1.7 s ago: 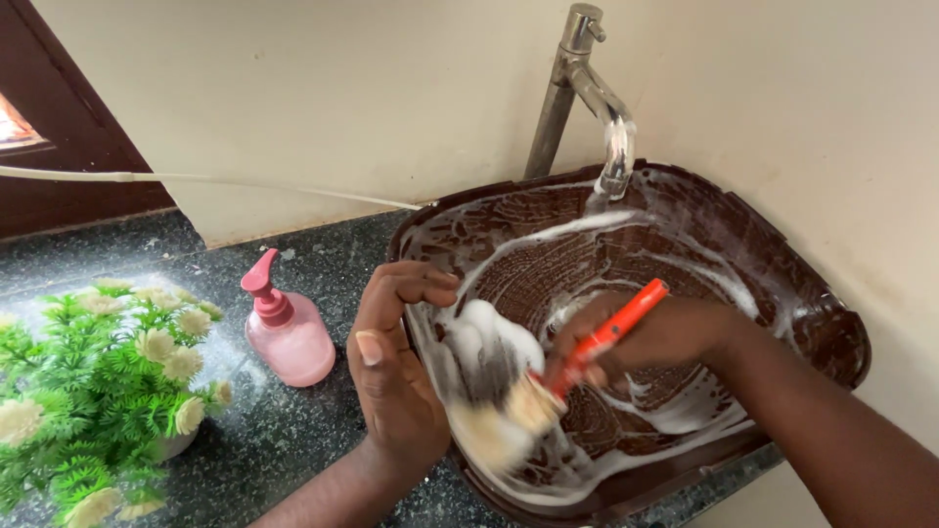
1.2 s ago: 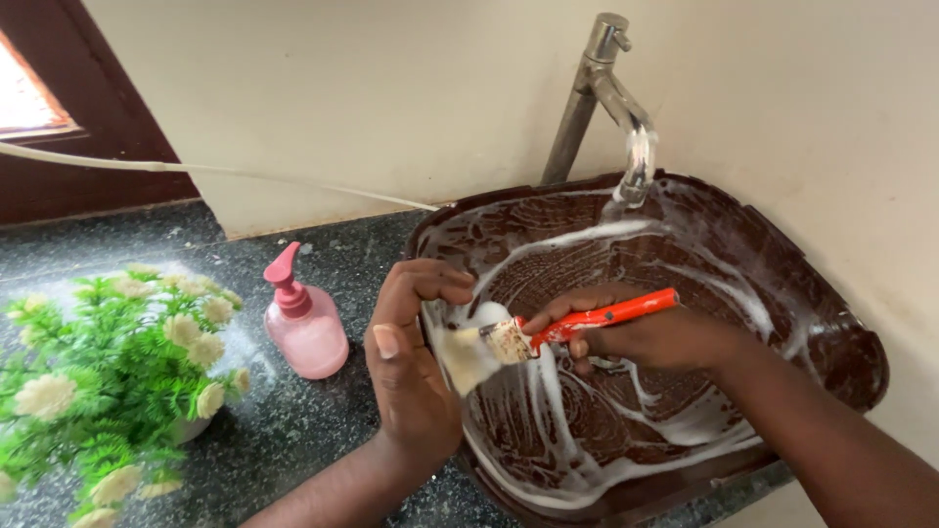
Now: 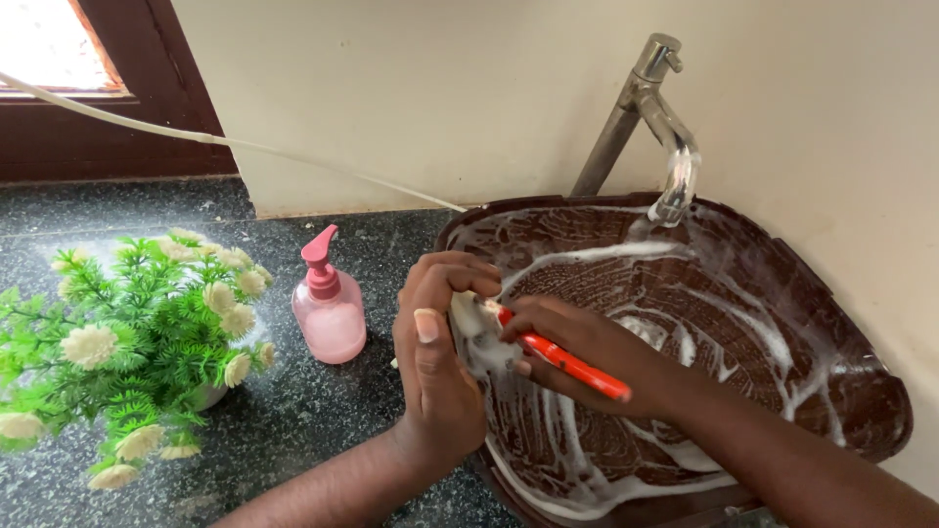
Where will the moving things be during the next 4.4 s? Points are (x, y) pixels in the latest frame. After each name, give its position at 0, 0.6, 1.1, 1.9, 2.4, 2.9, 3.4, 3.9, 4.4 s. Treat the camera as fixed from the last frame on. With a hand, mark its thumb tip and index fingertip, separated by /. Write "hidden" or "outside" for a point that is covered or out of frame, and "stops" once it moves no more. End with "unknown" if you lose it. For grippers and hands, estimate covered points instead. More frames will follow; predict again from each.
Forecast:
red-handled paintbrush: (525, 334) (498, 319) (534, 289) (512, 295) (600, 258) (662, 263) (695, 259) (681, 270) (568, 328)
left hand: (418, 315)/(487, 296) (417, 312)/(485, 293) (422, 309)/(485, 292) (436, 304)/(485, 294) (438, 297)/(484, 295) (441, 296)/(483, 297) (481, 288)/(502, 296) (491, 290)/(511, 297) (486, 291)/(503, 299)
right hand: (516, 372)/(506, 338) (497, 348)/(478, 314) (531, 309)/(532, 278) (519, 314)/(512, 286) (602, 281)/(607, 256) (645, 274)/(650, 277) (672, 266)/(676, 264) (656, 279)/(667, 287) (563, 356)/(555, 359)

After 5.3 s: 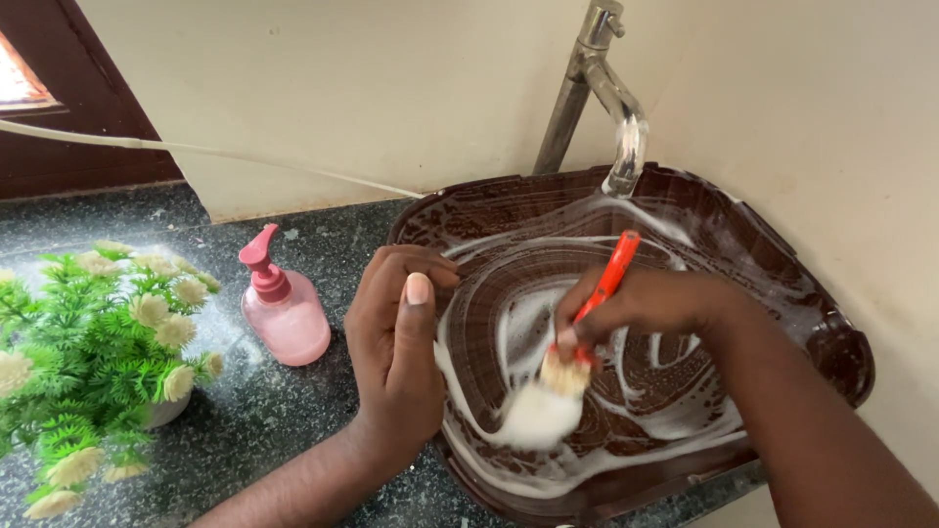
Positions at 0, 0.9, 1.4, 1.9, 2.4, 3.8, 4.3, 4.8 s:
red-handled paintbrush: (578, 334) (634, 262) (593, 304) (664, 305) (631, 391) (761, 267) (838, 270) (827, 258)
left hand: (419, 278)/(444, 286) (446, 278)/(451, 285) stops
right hand: (565, 345)/(567, 363) (620, 238)/(615, 265) (564, 296)/(580, 330) (637, 299)/(657, 323) (595, 410)/(618, 442) (754, 280)/(746, 271) (799, 281)/(817, 291) (798, 259)/(810, 263)

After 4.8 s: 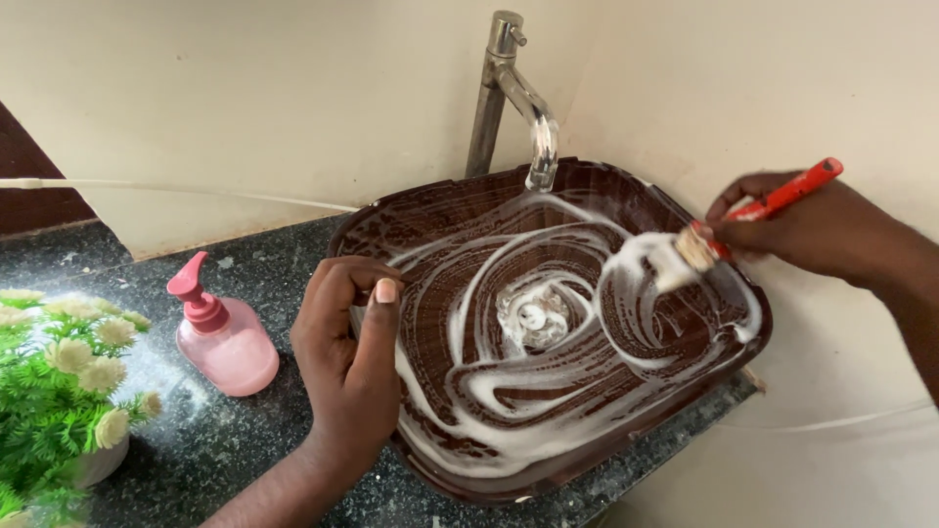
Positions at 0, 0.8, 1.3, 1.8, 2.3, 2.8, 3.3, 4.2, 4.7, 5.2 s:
red-handled paintbrush: (731, 227) (729, 231) (753, 270) (713, 211) (667, 235) (635, 268) (607, 343) (503, 348) (515, 358) (537, 324)
left hand: (386, 283)/(390, 292) (385, 282)/(392, 289) (388, 282)/(395, 291) (386, 284)/(393, 292) (384, 285)/(389, 289) (384, 285)/(389, 293) (383, 287)/(387, 295) (288, 316)/(382, 302) (296, 306)/(380, 300) (305, 302)/(382, 293)
right hand: (707, 231)/(718, 233) (711, 247)/(720, 241) (718, 264)/(773, 288) (693, 228)/(713, 217) (659, 246)/(663, 235) (630, 275)/(629, 271) (603, 362)/(591, 345) (480, 325)/(494, 362) (513, 389)/(486, 361) (545, 348)/(527, 325)

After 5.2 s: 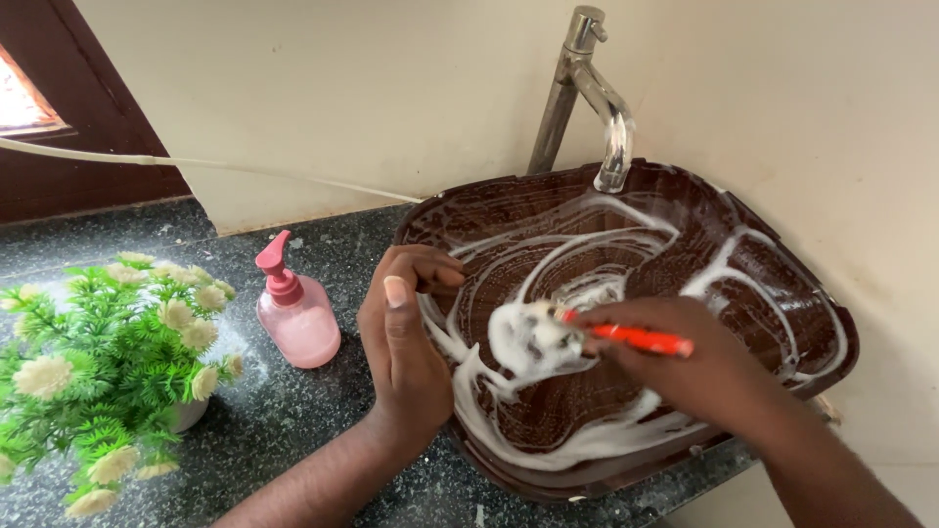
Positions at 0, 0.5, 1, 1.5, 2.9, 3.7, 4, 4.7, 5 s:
red-handled paintbrush: (590, 326) (606, 316) (604, 322) (612, 324) (775, 218) (730, 326) (623, 376) (651, 305) (628, 332)
left hand: (385, 282)/(447, 280) (395, 279)/(448, 285) (402, 277)/(450, 284) (409, 275)/(454, 284) (409, 271)/(452, 278) (404, 274)/(447, 280) (377, 281)/(446, 279) (366, 297)/(448, 288) (366, 299)/(449, 287)
right hand: (597, 350)/(579, 326) (610, 339)/(593, 316) (614, 349)/(593, 310) (631, 353)/(601, 320) (775, 230)/(790, 221) (714, 316)/(714, 321) (611, 351)/(617, 374) (639, 296)/(640, 301) (619, 336)/(616, 325)

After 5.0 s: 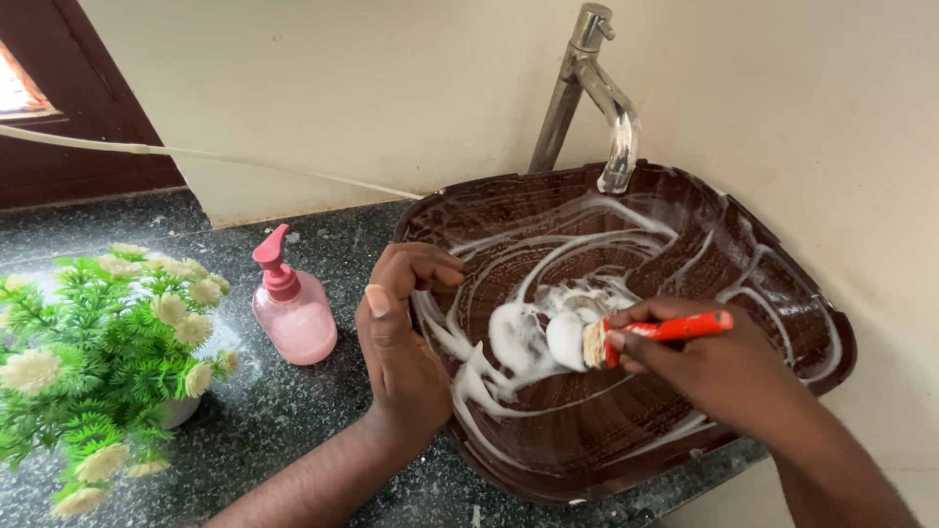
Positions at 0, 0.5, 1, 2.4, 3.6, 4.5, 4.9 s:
red-handled paintbrush: (628, 334) (546, 339) (550, 344) (635, 290) (718, 284) (700, 230) (695, 219)
left hand: (366, 299)/(449, 287) (360, 298)/(445, 289) (353, 297)/(443, 285) (370, 294)/(446, 288) (381, 287)/(444, 284) stops
right hand: (619, 338)/(616, 327) (540, 333)/(530, 333) (552, 366)/(531, 356) (638, 299)/(623, 291) (721, 285)/(704, 279) (700, 242)/(690, 234) (699, 218)/(692, 208)

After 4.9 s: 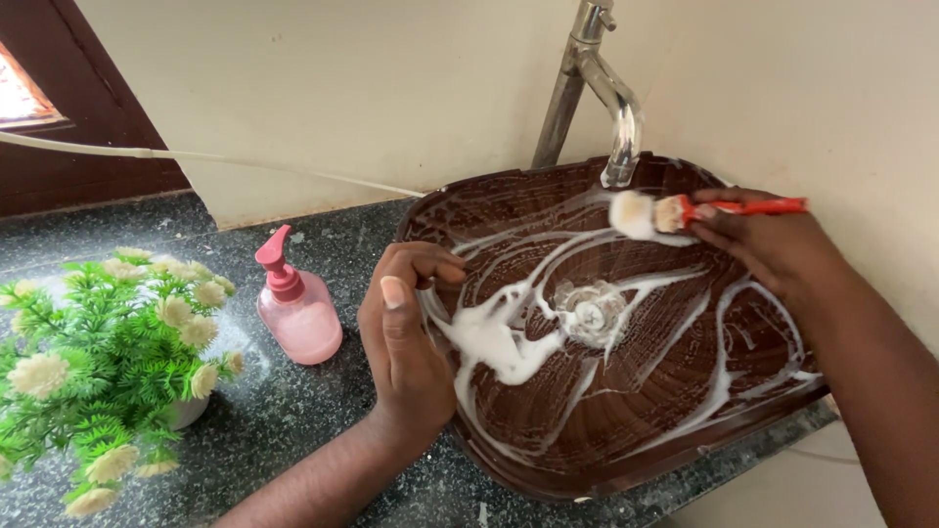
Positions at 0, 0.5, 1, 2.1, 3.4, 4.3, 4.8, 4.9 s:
red-handled paintbrush: (703, 211) (632, 235) (735, 220) (702, 274) (664, 339) (583, 365) (554, 346) (524, 277)
left hand: (382, 283)/(449, 281) (385, 283)/(448, 285) (385, 282)/(451, 284) (391, 284)/(450, 285) (384, 281)/(447, 283) (370, 288)/(447, 282) (362, 298)/(433, 265) (365, 301)/(430, 265)
right hand: (706, 210)/(699, 200) (644, 244)/(626, 224) (744, 223)/(733, 208) (720, 264)/(704, 258) (666, 351)/(656, 330) (605, 365)/(586, 362) (577, 338)/(547, 334) (537, 292)/(519, 285)

